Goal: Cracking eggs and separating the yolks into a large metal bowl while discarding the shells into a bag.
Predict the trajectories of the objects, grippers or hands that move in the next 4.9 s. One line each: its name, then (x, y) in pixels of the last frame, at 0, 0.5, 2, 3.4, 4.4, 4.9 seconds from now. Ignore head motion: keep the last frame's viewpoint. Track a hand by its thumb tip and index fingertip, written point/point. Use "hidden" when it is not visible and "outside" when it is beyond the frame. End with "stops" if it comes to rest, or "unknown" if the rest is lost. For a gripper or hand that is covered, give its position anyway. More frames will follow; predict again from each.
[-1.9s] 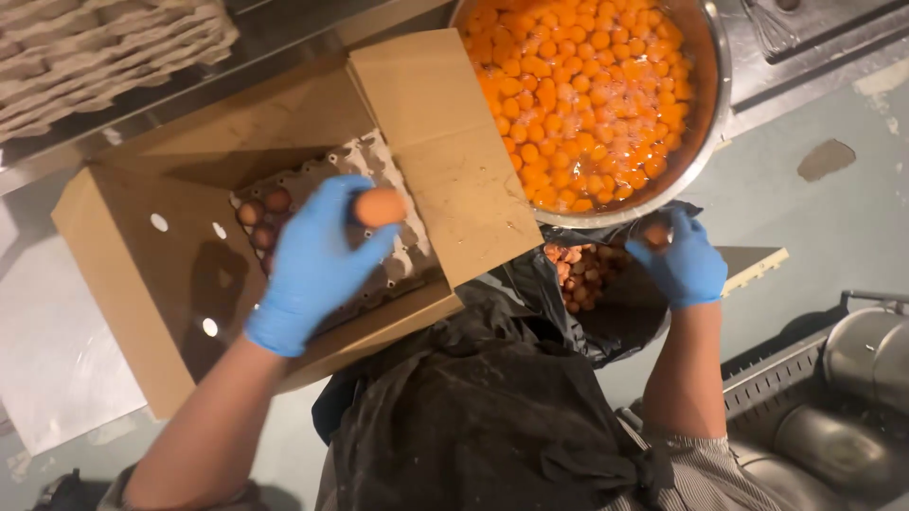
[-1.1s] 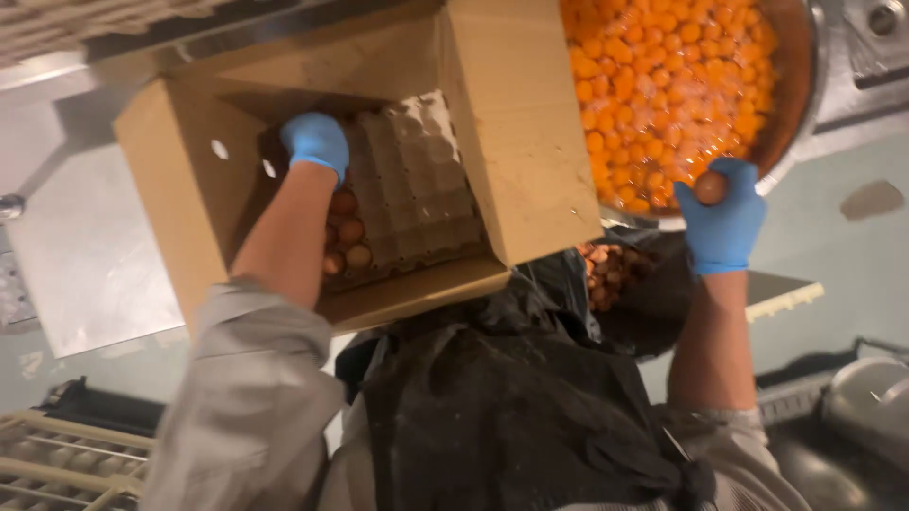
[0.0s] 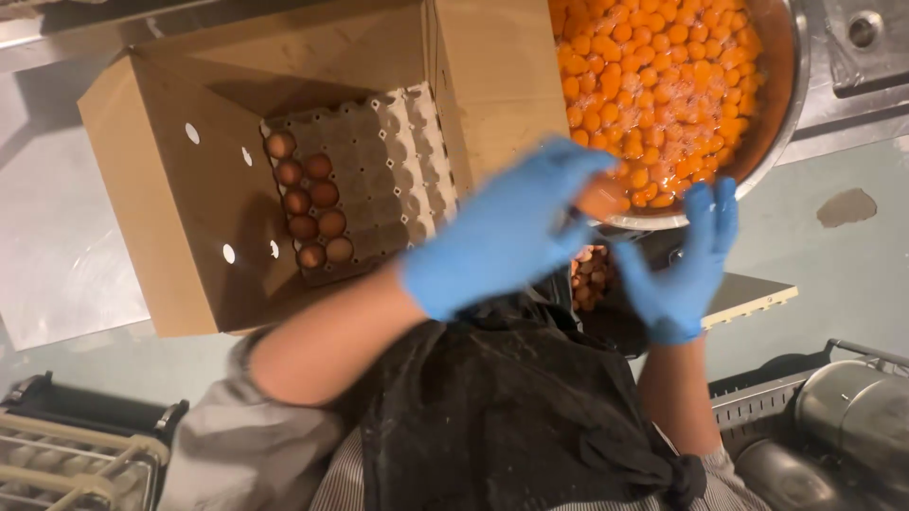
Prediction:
brown egg: (598, 197) (654, 222) hidden hidden hidden hidden
brown egg: (281, 145) hidden (523, 180) (667, 169) hidden hidden
brown egg: (318, 166) (318, 166) (318, 166) hidden (613, 244) (695, 191)
left hand: (582, 218)/(602, 160) (339, 100)/(316, 105) (527, 210)/(525, 161) (326, 163)/(322, 166) (611, 259)/(606, 240) (310, 182)/(306, 178)
right hand: (626, 234)/(690, 195) (633, 214)/(660, 201) (630, 271)/(680, 234) (646, 164)/(675, 151) (591, 239)/(626, 213) (663, 183)/(695, 174)

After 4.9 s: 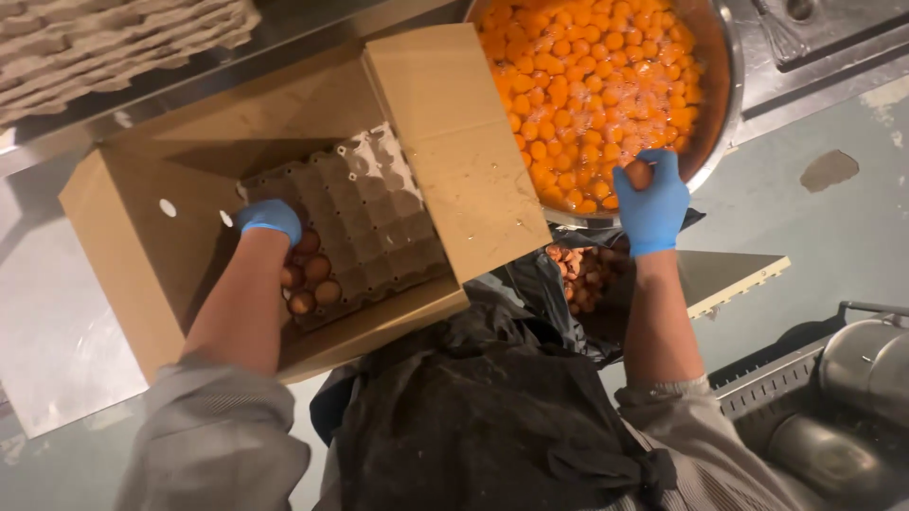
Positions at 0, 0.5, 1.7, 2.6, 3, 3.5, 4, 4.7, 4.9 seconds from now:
brown egg: (639, 175) (686, 186) hidden hidden hidden hidden hidden hidden hidden
brown egg: hidden hidden (651, 202) (628, 258) hidden hidden hidden hidden hidden
brown egg: (307, 243) (307, 243) (307, 243) (439, 241) (549, 240) (615, 189) (681, 182) hidden hidden
brown egg: (277, 250) (277, 250) (277, 250) (277, 250) (277, 250) hidden hidden (564, 246) (621, 202)
left hand: (289, 221)/(286, 218) (279, 216)/(271, 210) (313, 208)/(294, 198) (307, 219)/(301, 215) (546, 248)/(529, 230) (311, 247)/(308, 243) (300, 250)/(299, 246) (552, 256)/(552, 186) (487, 208)/(473, 156)
right hand: (615, 171)/(644, 157) (669, 184)/(690, 167) (624, 202)/(645, 185) (638, 257)/(677, 230) (553, 240)/(588, 193) (599, 191)/(625, 176) (663, 179)/(679, 164) (574, 250)/(597, 207) (605, 196)/(631, 171)

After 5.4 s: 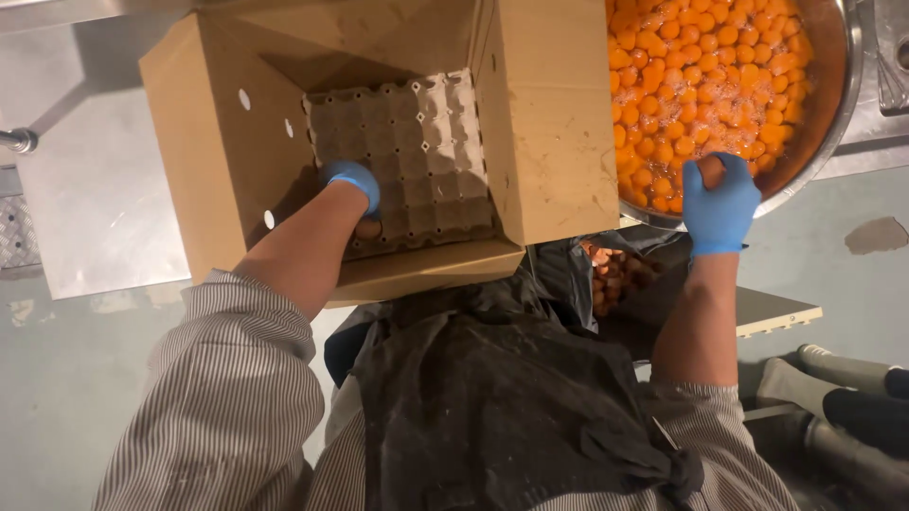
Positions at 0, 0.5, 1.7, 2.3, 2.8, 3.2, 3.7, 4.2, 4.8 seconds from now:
brown egg: (710, 172) (731, 257) hidden hidden hidden hidden hidden hidden hidden
brown egg: (365, 185) (387, 169) (718, 161) hidden hidden hidden hidden hidden hidden
brown egg: (322, 201) (322, 201) hidden (412, 159) (706, 203) (723, 200) (750, 243) hidden hidden
light brown egg: (368, 227) (368, 227) (368, 227) (368, 227) (369, 220) (370, 214) (371, 206) (631, 248) (699, 194)
brown egg: (326, 231) (326, 231) (326, 231) (326, 231) (326, 231) (326, 231) (326, 231) (326, 231) (358, 221)
left hand: (362, 190)/(360, 186) (381, 190)/(366, 181) (325, 199)/(321, 192) (414, 178)/(411, 143) (548, 145)/(525, 99) (361, 226)/(353, 220) (360, 216)/(352, 207) (621, 258)/(614, 237) (336, 224)/(333, 219)
right hand: (692, 167)/(714, 159) (712, 249)/(753, 236) (696, 152)/(723, 153) (695, 267)/(776, 245) (679, 196)/(716, 177) (698, 193)/(724, 187) (719, 235)/(758, 219) (604, 242)/(632, 211) (680, 183)/(702, 177)

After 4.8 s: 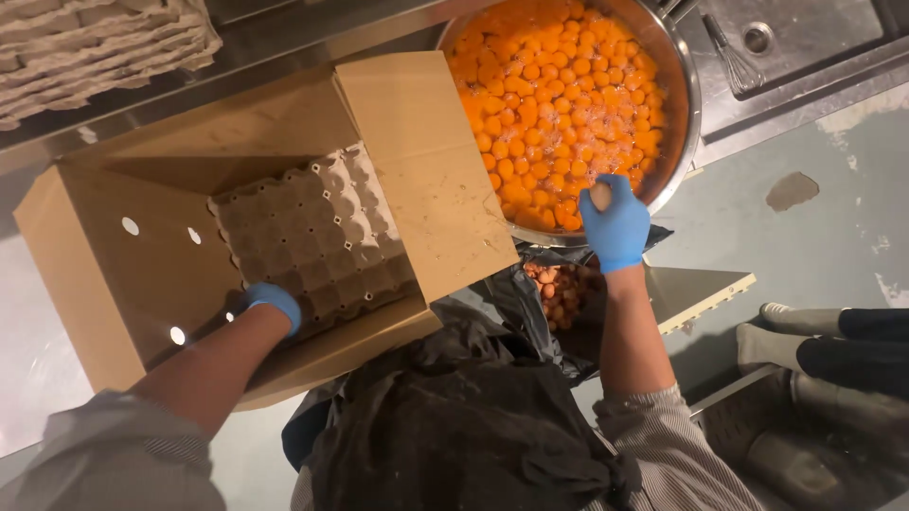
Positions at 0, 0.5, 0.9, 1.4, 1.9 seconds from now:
light brown egg: (601, 196) (668, 203) hidden hidden hidden
brown egg: (300, 295) (326, 277) (351, 259) (613, 211) (625, 194)
left hand: (290, 299)/(287, 295) (281, 302)/(280, 296) (358, 281)/(348, 247) (441, 224)/(418, 176) (363, 307)/(387, 258)
right hand: (583, 190)/(601, 180) (648, 190)/(678, 170) (599, 272)/(646, 237) (583, 212)/(613, 186) (609, 193)/(632, 179)

